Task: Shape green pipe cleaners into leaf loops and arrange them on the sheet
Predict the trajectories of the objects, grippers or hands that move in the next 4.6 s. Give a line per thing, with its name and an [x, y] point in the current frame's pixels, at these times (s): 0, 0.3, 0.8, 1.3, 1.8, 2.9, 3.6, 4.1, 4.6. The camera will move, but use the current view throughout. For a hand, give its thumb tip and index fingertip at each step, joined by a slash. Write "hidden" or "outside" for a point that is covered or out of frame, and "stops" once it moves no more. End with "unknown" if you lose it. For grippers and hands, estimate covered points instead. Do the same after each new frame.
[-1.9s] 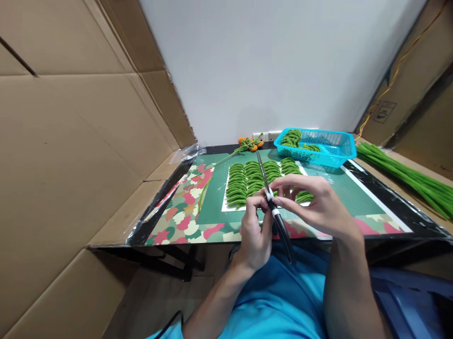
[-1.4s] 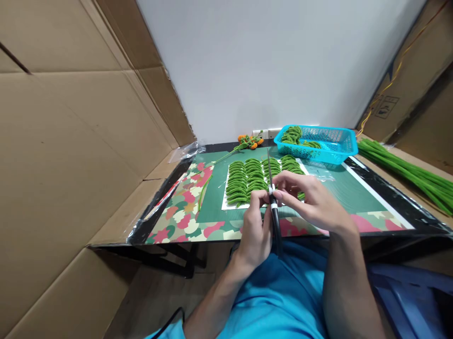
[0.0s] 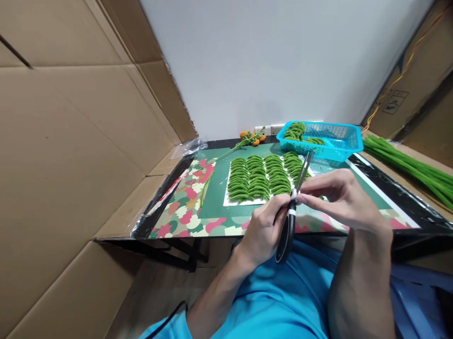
black and white scissors: [293, 202] [294, 203] [285, 199] [280, 195] [278, 194] [262, 203] [264, 204] [259, 198] [256, 193]
left hand: [289, 209]/[298, 203] [290, 210]/[297, 206] [282, 205]/[279, 209] [280, 202]/[274, 207] [278, 199]/[272, 206] [266, 208]/[258, 210] [269, 211]/[259, 213] [261, 196]/[259, 202] unknown
right hand: [294, 204]/[298, 205] [295, 203]/[299, 207] [288, 197]/[277, 192] [280, 192]/[275, 193] [275, 191]/[277, 194] [260, 208]/[272, 175] [266, 211]/[271, 173] [261, 199]/[270, 169] [256, 190]/[267, 178]

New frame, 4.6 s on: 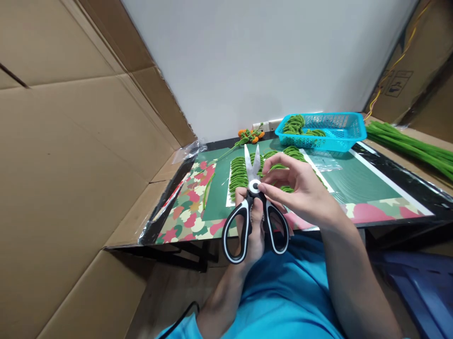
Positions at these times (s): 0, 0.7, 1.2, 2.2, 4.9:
black and white scissors: [255, 193] [256, 193] [259, 194] [265, 194] hidden
green pipe cleaner: [207, 194] [207, 194] [207, 194] [207, 194] [224, 132]
right hand: [253, 190]/[265, 176] [254, 188]/[251, 167] [260, 185]/[252, 180] [264, 188]/[265, 185] unknown

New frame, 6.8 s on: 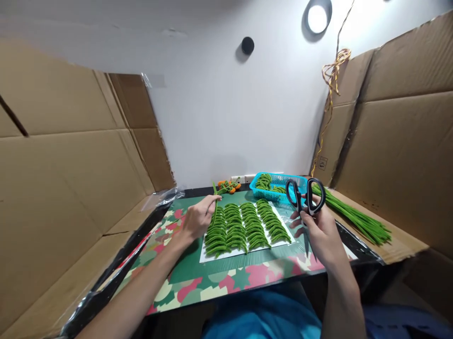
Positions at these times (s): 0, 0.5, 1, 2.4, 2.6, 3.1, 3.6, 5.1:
black and white scissors: [305, 204] [317, 208] [350, 206] [308, 254] [385, 268] [404, 298] [358, 222] [278, 194]
green pipe cleaner: [215, 196] [217, 203] [217, 199] [220, 202] [219, 203] [219, 202] [218, 201] [222, 202]
left hand: [214, 203]/[222, 199] [215, 206]/[223, 200] [215, 207]/[223, 194] [215, 210]/[226, 199] [215, 210]/[226, 199] [214, 210]/[226, 199] [214, 210]/[226, 198] [220, 212]/[230, 206]
right hand: [297, 207]/[297, 200] [313, 211]/[321, 193] [334, 213]/[347, 194] [335, 239]/[339, 195] [337, 216]/[351, 187] [337, 224]/[357, 190] [304, 216]/[328, 183] [295, 219]/[294, 246]

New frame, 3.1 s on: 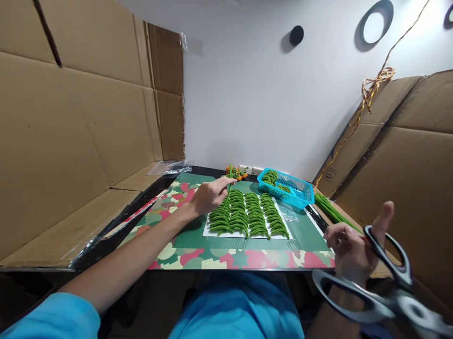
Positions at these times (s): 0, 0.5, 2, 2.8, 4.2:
black and white scissors: [396, 301] [367, 230] [293, 189] [263, 191] [268, 193]
green pipe cleaner: [230, 183] [229, 182] [237, 183] [227, 204] [238, 217]
left hand: [224, 189]/[237, 182] [224, 189]/[238, 181] [234, 191]/[242, 189] [242, 189]/[239, 204] [255, 221]/[256, 217]
right hand: [348, 227]/[373, 203] [314, 214]/[344, 190] [306, 215]/[298, 238] [275, 213]/[272, 227] [264, 207]/[272, 201]

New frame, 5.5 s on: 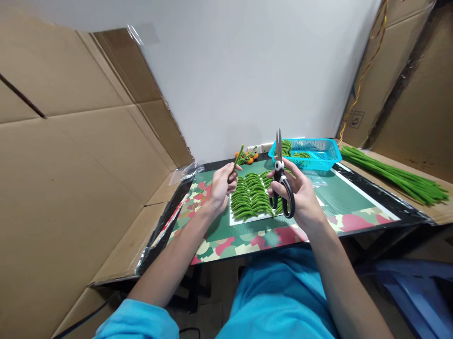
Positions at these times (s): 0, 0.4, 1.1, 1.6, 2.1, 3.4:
black and white scissors: [280, 172] [276, 177] [278, 178] [275, 180] stops
green pipe cleaner: [237, 160] [253, 164] [254, 182] [258, 183] [258, 187] [257, 180]
left hand: [237, 162]/[241, 170] [249, 173]/[251, 165] [263, 193]/[266, 183] [262, 190]/[267, 179] [267, 189]/[266, 184] [265, 183]/[258, 200]
right hand: [272, 182]/[276, 160] [262, 185]/[271, 164] [267, 188]/[275, 168] [261, 187]/[270, 171] [259, 191]/[267, 175] [269, 188]/[270, 170]

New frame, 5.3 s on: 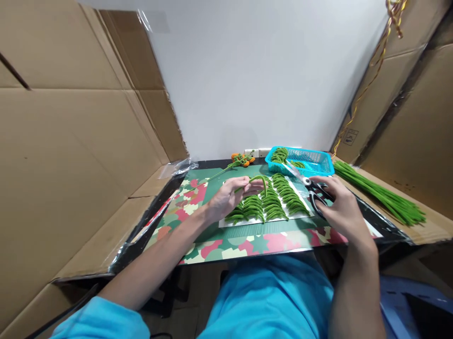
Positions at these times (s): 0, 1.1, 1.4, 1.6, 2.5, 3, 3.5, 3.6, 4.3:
black and white scissors: [310, 186] [318, 197] [348, 199] stops
green pipe cleaner: [258, 177] [263, 182] [277, 190] [262, 191] [277, 188] [280, 188] [278, 186] [277, 187] [274, 196]
left hand: [250, 182]/[248, 191] [257, 185]/[247, 195] [271, 194]/[264, 198] [264, 193]/[259, 192] [276, 195]/[267, 201] [273, 193]/[271, 197] [271, 186]/[268, 191] [270, 186]/[267, 191] [270, 191]/[263, 197]
right hand: [316, 197]/[309, 179] [317, 196]/[311, 188] [281, 187]/[274, 181] [267, 189]/[264, 194] [285, 187]/[283, 193] [293, 191]/[286, 186] [289, 188]/[287, 187] [290, 188]/[288, 186] [286, 197]/[282, 199]

